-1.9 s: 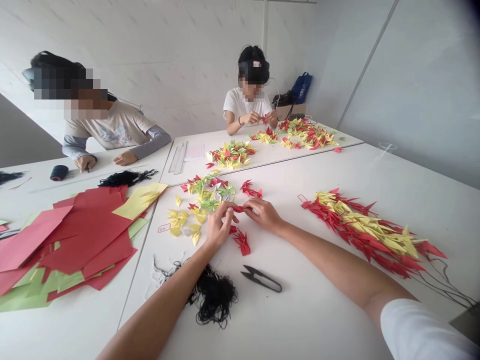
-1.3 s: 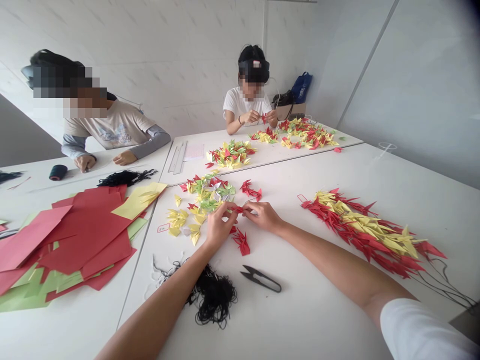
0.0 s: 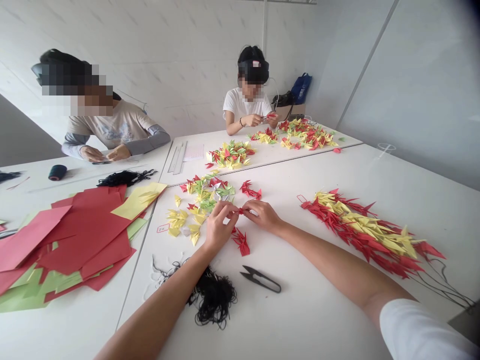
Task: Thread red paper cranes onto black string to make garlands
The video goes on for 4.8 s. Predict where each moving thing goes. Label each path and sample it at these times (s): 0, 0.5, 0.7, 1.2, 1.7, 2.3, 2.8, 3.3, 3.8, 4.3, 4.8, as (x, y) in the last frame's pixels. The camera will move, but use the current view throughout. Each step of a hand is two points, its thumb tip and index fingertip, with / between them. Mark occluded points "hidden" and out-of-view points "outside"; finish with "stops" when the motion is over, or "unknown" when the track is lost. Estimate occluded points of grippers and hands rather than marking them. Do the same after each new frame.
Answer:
red paper crane: (241, 211) (242, 212) (243, 208) (246, 204) (244, 203) stops
red paper crane: (235, 232) (235, 232) (235, 232) (235, 232) (235, 232) (235, 232) (238, 225) (243, 224) (240, 228) (228, 208) (227, 208)
red paper crane: (241, 238) (241, 238) (241, 238) (241, 238) (241, 238) (241, 238) (241, 238) (241, 238) (248, 230) stops
left hand: (236, 213)/(239, 212) (237, 214)/(237, 217) (228, 206)/(227, 210) (199, 193)/(202, 201) (212, 204)/(217, 208) (234, 212)/(233, 207) (234, 215)/(234, 210) (241, 224)/(242, 219) (241, 228)/(245, 228) (230, 207)/(228, 210) (230, 207)/(228, 210)
right hand: (243, 211)/(241, 213) (241, 215)/(239, 214) (242, 210)/(241, 209) (250, 206)/(243, 204) (254, 206)/(243, 193) (239, 213)/(239, 213) (267, 188)/(267, 190) (263, 192)/(263, 193) (250, 206)/(248, 209) (246, 210)/(244, 214) (245, 210)/(243, 214)

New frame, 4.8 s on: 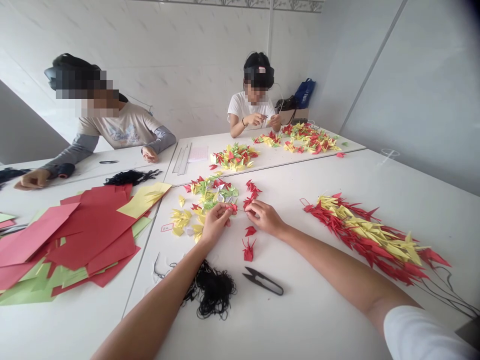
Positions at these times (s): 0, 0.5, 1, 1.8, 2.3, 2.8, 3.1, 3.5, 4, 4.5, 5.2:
red paper crane: (233, 208) (232, 208) (236, 207) (241, 212) (245, 214) (244, 214) (244, 215) (246, 215) (245, 214) (245, 218) (243, 219)
left hand: (234, 208)/(231, 211) (234, 208)/(231, 211) (234, 213)/(235, 211) (238, 214)/(237, 215) (239, 217)/(243, 215) (240, 217)/(240, 216) (240, 217)/(239, 217) (239, 217)/(240, 217) (241, 217)/(240, 213) (240, 217)/(239, 214) (241, 216)/(242, 217)

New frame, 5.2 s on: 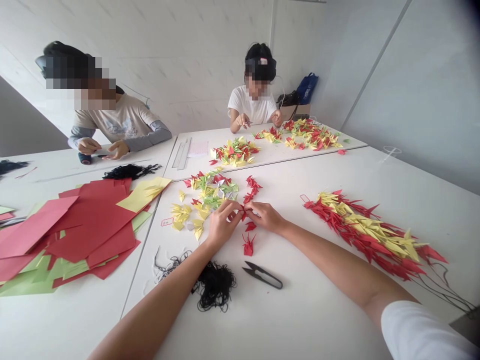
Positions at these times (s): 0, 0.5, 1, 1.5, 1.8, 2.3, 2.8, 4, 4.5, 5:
red paper crane: (244, 214) (244, 209) (244, 209) (245, 210) (245, 210) (250, 209) (252, 207) (243, 213) (245, 212) (249, 209)
left hand: (241, 211)/(242, 213) (230, 205)/(229, 208) (216, 194)/(215, 200) (220, 198)/(221, 203) (222, 199)/(223, 204) (244, 208)/(242, 214) (252, 224)/(249, 230) (251, 226)/(248, 231) (250, 226)/(247, 230) (241, 209)/(240, 214)
right hand: (247, 211)/(244, 214) (248, 206)/(244, 208) (248, 209)/(240, 209) (243, 219)/(236, 220) (261, 192)/(253, 199) (268, 187)/(260, 184) (261, 193)/(250, 187) (269, 181)/(262, 177) (264, 178)/(261, 176) (276, 176)/(267, 172)

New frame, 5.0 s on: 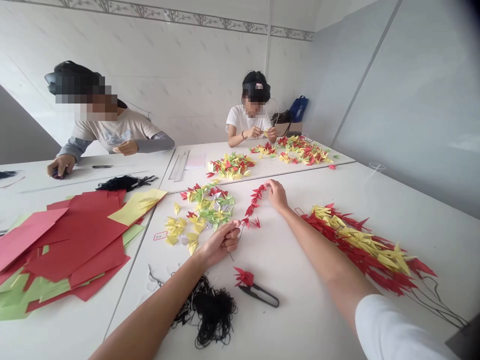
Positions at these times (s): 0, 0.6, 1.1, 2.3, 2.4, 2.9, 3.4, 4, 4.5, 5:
red paper crane: (256, 223) (256, 223) (256, 223) (240, 242) (239, 242) (239, 241) (239, 242) (238, 240) (239, 225) (238, 224)
left hand: (238, 222)/(237, 228) (238, 222)/(238, 226) (239, 222)/(237, 226) (245, 227)/(247, 228) (243, 227)/(246, 227) (242, 227)/(246, 227) (242, 227)/(246, 227) (242, 225)/(244, 227) (240, 223)/(242, 223) (239, 225)/(241, 217)
right hand: (273, 190)/(264, 185) (266, 199)/(254, 197) (263, 203)/(252, 204) (249, 210)/(251, 208) (250, 210)/(252, 208) (249, 211)/(251, 210) (250, 211)/(250, 209) (254, 211)/(250, 210) (246, 222)/(241, 219) (244, 222)/(240, 223)

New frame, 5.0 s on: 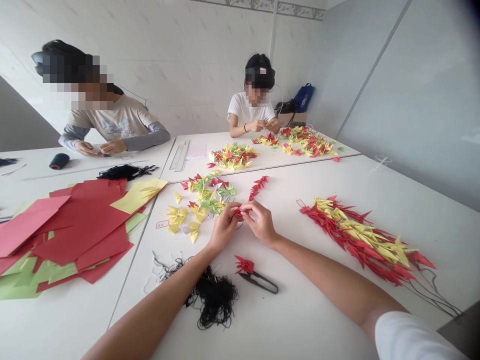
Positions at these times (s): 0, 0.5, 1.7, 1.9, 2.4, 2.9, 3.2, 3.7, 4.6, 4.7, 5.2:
red paper crane: (243, 264) (243, 264) (245, 256) (239, 225) (230, 212) (228, 212) (228, 212) (229, 211) (231, 207) (232, 207) (235, 212)
red paper crane: (250, 267) (250, 267) (251, 260) (257, 257) stops
left hand: (239, 215)/(242, 207) (239, 214)/(240, 215) (243, 256)/(247, 261) (241, 231)/(246, 230) (233, 212)/(234, 210) (231, 211)/(231, 209) (231, 212)/(232, 209) (227, 213)/(233, 205) (230, 212)/(231, 214) stops
right hand: (244, 212)/(240, 213) (248, 212)/(244, 215) (248, 213)/(249, 214) (251, 209)/(252, 211) (245, 211)/(242, 214) (245, 212)/(242, 215) stops

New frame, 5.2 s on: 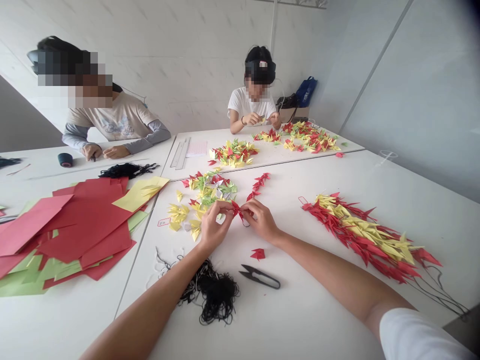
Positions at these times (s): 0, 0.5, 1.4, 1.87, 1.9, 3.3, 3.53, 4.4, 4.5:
red crane garland on black string: (257, 187) (257, 188) (256, 187) (256, 189) (255, 189) (247, 202) stops
red paper crane: (236, 209) (239, 210) (240, 214) (226, 220) (225, 220) (228, 231) stops
left hand: (232, 211)/(233, 210) (240, 215)/(239, 210) (234, 213)/(235, 217) (213, 199)/(213, 212) (214, 199)/(213, 212) (232, 206)/(226, 216) stops
right hand: (243, 211)/(239, 214) (244, 212)/(239, 215) (241, 218)/(239, 218) (234, 228)/(232, 231) (234, 229)/(232, 231) (268, 189)/(258, 191) (265, 191)/(255, 192) (251, 198)/(247, 201) (245, 207)/(244, 203)

